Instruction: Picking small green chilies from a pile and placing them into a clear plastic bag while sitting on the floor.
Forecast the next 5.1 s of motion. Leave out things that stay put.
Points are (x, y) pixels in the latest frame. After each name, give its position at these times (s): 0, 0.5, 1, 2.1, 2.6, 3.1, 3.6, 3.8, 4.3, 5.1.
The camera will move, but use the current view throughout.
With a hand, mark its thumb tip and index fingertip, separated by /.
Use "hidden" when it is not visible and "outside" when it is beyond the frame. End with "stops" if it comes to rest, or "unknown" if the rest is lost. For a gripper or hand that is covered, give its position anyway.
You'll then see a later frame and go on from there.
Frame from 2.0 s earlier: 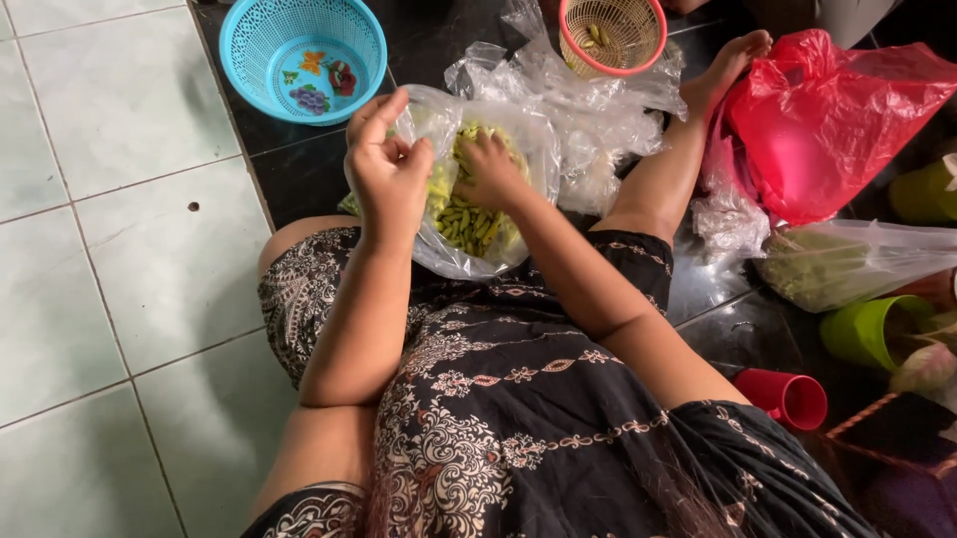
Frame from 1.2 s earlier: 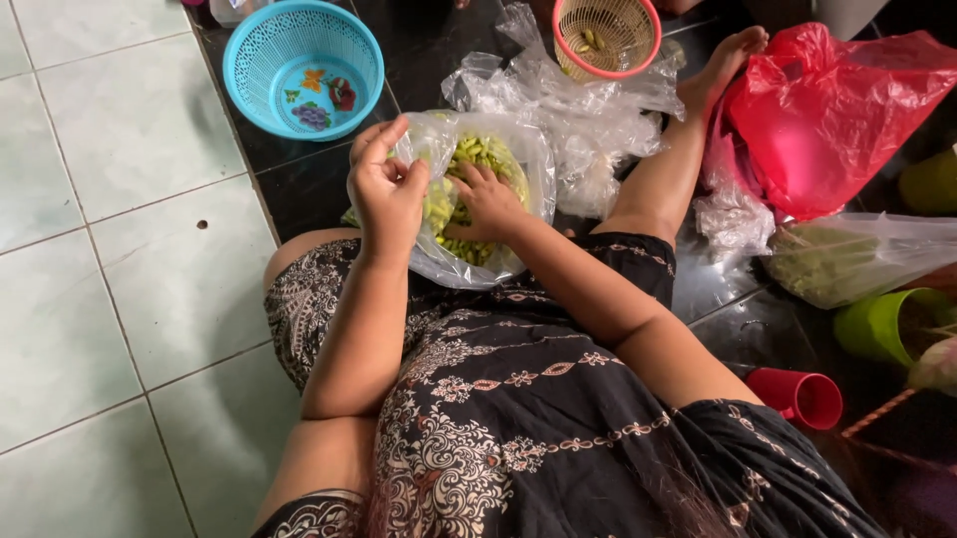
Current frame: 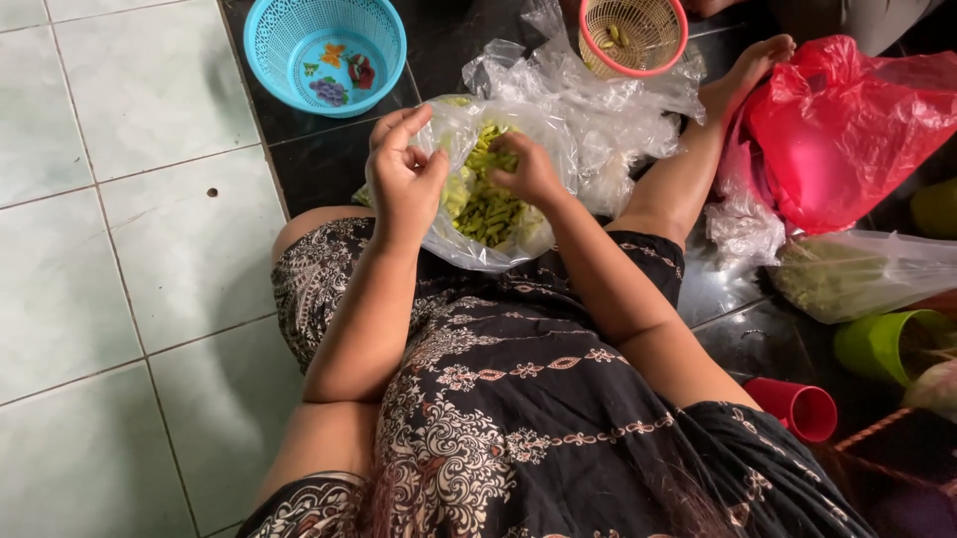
small clear plastic bag: (450, 152) (456, 154) (504, 148) (498, 150) (491, 157) (491, 155) (485, 138) (464, 141) (472, 138) (457, 148)
handful of green chilies: (502, 158) (518, 166) (565, 96) (511, 133) (491, 134) (488, 155) hidden hidden hidden hidden
left hand: (438, 155)/(427, 108) (443, 152)/(433, 106) (497, 154)/(494, 116) (500, 152)/(497, 121) (477, 154)/(482, 119) (479, 145)/(482, 115) (460, 130)/(472, 103) (432, 118)/(448, 68) (446, 134)/(453, 92) (426, 124)/(434, 86)
right hand: (487, 180)/(486, 151) (532, 130)/(508, 133) (591, 60)/(572, 41) (537, 83)/(531, 92) (556, 83)/(545, 70) (510, 102)/(524, 97) (520, 95)/(518, 86) (500, 179)/(493, 148) (495, 242)/(478, 198) (468, 238)/(476, 172)

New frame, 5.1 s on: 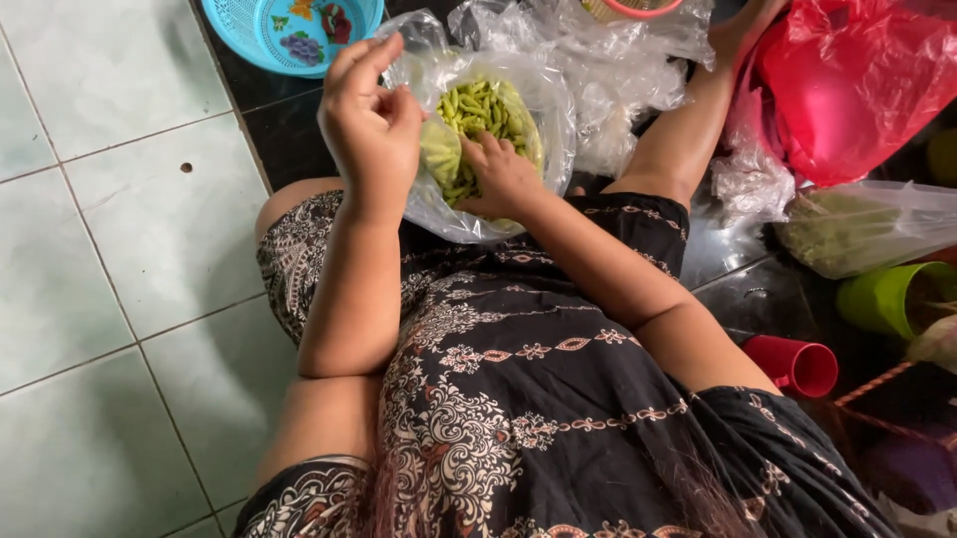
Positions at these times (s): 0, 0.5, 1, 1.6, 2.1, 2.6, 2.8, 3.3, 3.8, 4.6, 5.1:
small clear plastic bag: (431, 112) (435, 112) (469, 85) (470, 84) (472, 87) (427, 112) (436, 118) (446, 109) (461, 107) (452, 222) (476, 177)
handful of green chilies: hidden (480, 162) (544, 71) (533, 35) (543, 7) hidden hidden hidden hidden hidden hidden
left hand: (393, 85)/(399, 39) (403, 101)/(402, 43) (453, 104)/(451, 41) (468, 105)/(471, 41) (466, 108)/(475, 45) (412, 66)/outside (421, 77)/(420, 9) (413, 66)/outside (419, 86)/outside (502, 183)/(504, 188) (489, 202)/(468, 191)
right hand: (454, 208)/(458, 135) (489, 175)/(471, 163) (539, 52)/(549, 38) outside outside (498, 121)/(495, 115) (494, 138)/(494, 104) (472, 31)/(469, 31) (449, 58)/(424, 81) (477, 230)/(436, 238) (563, 172)/(576, 181)

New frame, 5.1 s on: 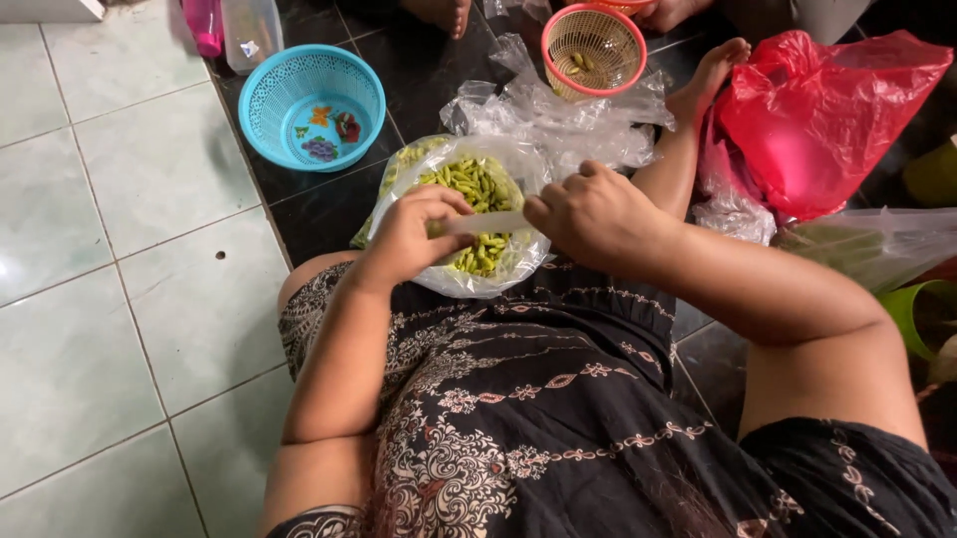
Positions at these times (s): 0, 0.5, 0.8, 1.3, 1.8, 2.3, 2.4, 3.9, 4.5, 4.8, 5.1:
small clear plastic bag: (464, 226) (482, 282) (515, 222) (445, 144) (479, 175) (495, 196) (491, 201) (469, 199) (470, 198) (467, 180) (462, 189)
left hand: (478, 247)/(460, 239) (481, 285)/(467, 278) (538, 164)/(536, 176) (441, 112)/(446, 106) (469, 184)/(481, 155) (474, 209)/(491, 196) (483, 189)/(485, 178) (500, 248)/(480, 198) (491, 255)/(481, 183) (458, 242)/(472, 161) (449, 240)/(465, 164)
right hand: (537, 214)/(549, 220) (599, 293)/(594, 253) (524, 130)/(523, 111) (462, 128)/(462, 142) (478, 134)/(477, 114) (464, 165)/(457, 146) (462, 165)/(452, 144) (473, 183)/(475, 163) (475, 176)/(469, 166) (467, 201)/(469, 139) (456, 201)/(461, 166)

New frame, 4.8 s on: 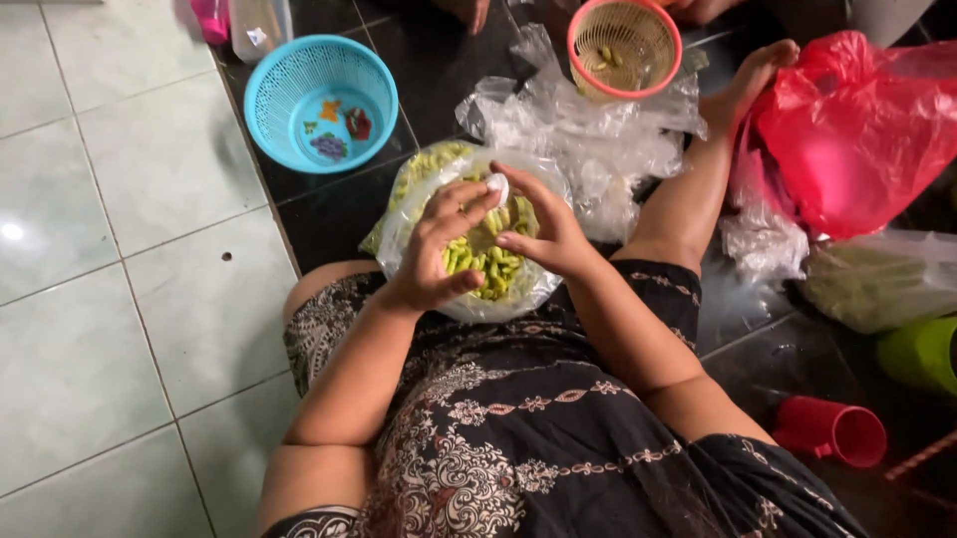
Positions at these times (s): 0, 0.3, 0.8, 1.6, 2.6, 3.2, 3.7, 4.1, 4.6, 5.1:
small clear plastic bag: (490, 218) (485, 228) (479, 254) (600, 90) hidden hidden hidden hidden hidden hidden
small clear plastic bag: hidden hidden hidden hidden (568, 152) (660, 249) (566, 252) (513, 200) (452, 191) (408, 234)
left hand: (480, 292)/(496, 197) (471, 296)/(490, 205) (496, 312)/(495, 229) (393, 236)/(377, 220) (319, 244)/(321, 242) (494, 283)/(438, 182) (421, 280)/(442, 211) (423, 264)/(418, 245) (479, 255)/(467, 263) (499, 276)/(488, 272)
right hand: (490, 238)/(494, 171) (478, 236)/(484, 198) (481, 239)/(481, 204) (597, 100)/(612, 118) (567, 127)/(576, 120) (737, 227)/(729, 229) (692, 179)/(678, 185) (598, 105)/(595, 116) (455, 281)/(467, 240) (507, 237)/(500, 221)

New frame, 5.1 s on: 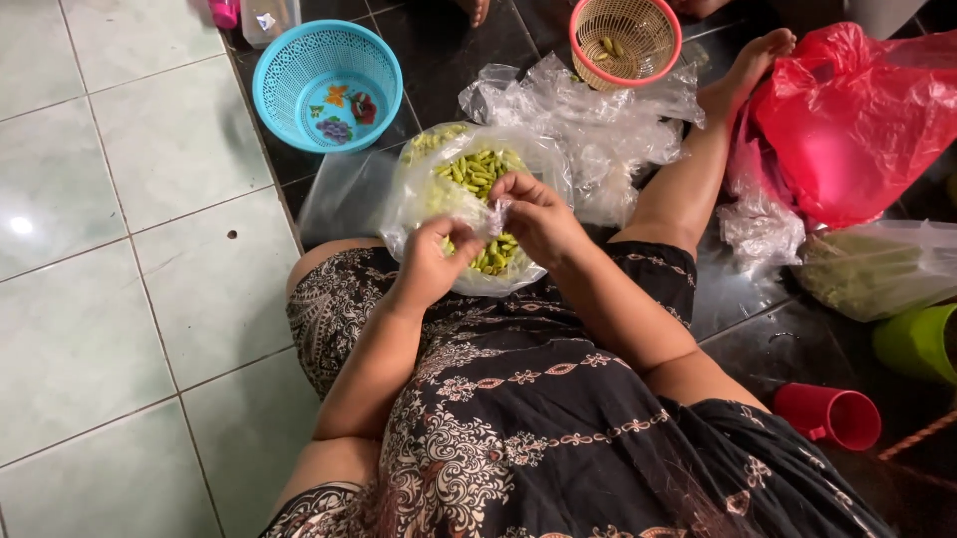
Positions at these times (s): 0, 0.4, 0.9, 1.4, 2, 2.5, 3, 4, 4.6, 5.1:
small clear plastic bag: (404, 202) (435, 190) (462, 198) (488, 226) (469, 213) (490, 232) (472, 250) (453, 230) (485, 217) (489, 195)
handful of green chilies: hidden hidden hidden hidden hidden hidden hidden (480, 190) (509, 161) (514, 150)
left hand: (493, 246)/(482, 242) (493, 250)/(459, 219) (448, 197)/(450, 192) (486, 221)/(486, 210) (484, 220)/(473, 204) (504, 231)/(495, 231) (478, 239)/(467, 240) (483, 235)/(461, 215) (503, 225)/(494, 207) (519, 204)/(507, 174)
right hand: (501, 207)/(495, 191) (493, 207)/(498, 196) (498, 254)/(494, 246) (489, 273)/(494, 250) (512, 215)/(508, 189) (472, 210)/(467, 183) (453, 199)/(452, 178) (473, 210)/(463, 195) (502, 144)/(500, 141) (513, 123)/(516, 111)

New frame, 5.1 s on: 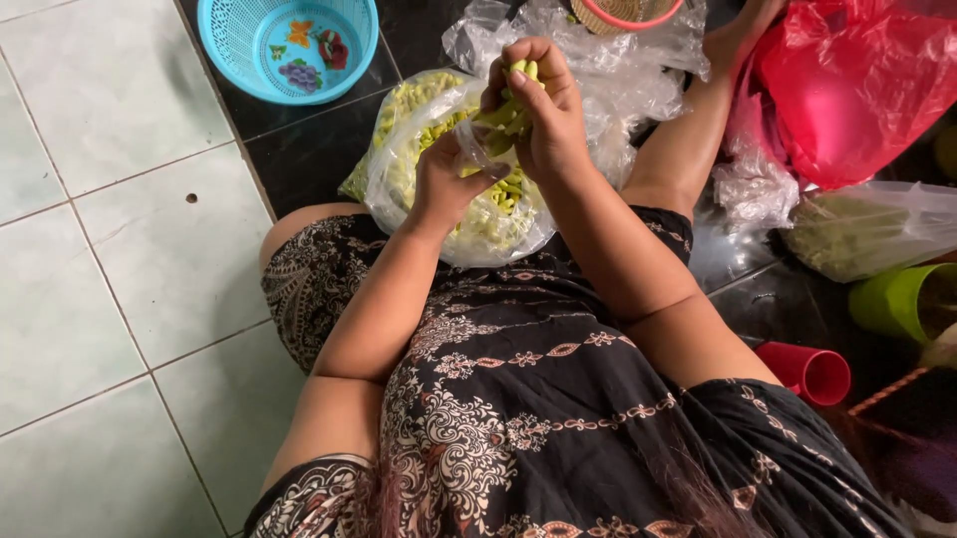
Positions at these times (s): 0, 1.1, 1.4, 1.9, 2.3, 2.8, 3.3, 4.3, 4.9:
small clear plastic bag: (478, 157) (477, 143) (476, 141) (474, 147) (473, 144) (470, 150) (463, 144) (449, 161) (456, 164)
handful of green chilies: (510, 108) (505, 110) (498, 87) (487, 133) (478, 137) (471, 150) (466, 184) (453, 176) (455, 174)
left hand: (511, 167)/(499, 132) (512, 149)/(473, 111) (514, 152)/(472, 109) (510, 151)/(464, 110) (505, 149)/(461, 109) (516, 179)/(457, 111) (449, 140)/(439, 127) (413, 156)/(438, 131) (443, 163)/(450, 128)
right hand: (510, 75)/(512, 61) (505, 70)/(518, 58) (497, 61)/(515, 36) (505, 74)/(504, 72) (536, 68)/(492, 73) (481, 132)/(477, 116) (497, 121)/(479, 131) (493, 225)/(471, 158) (515, 174)/(490, 139)

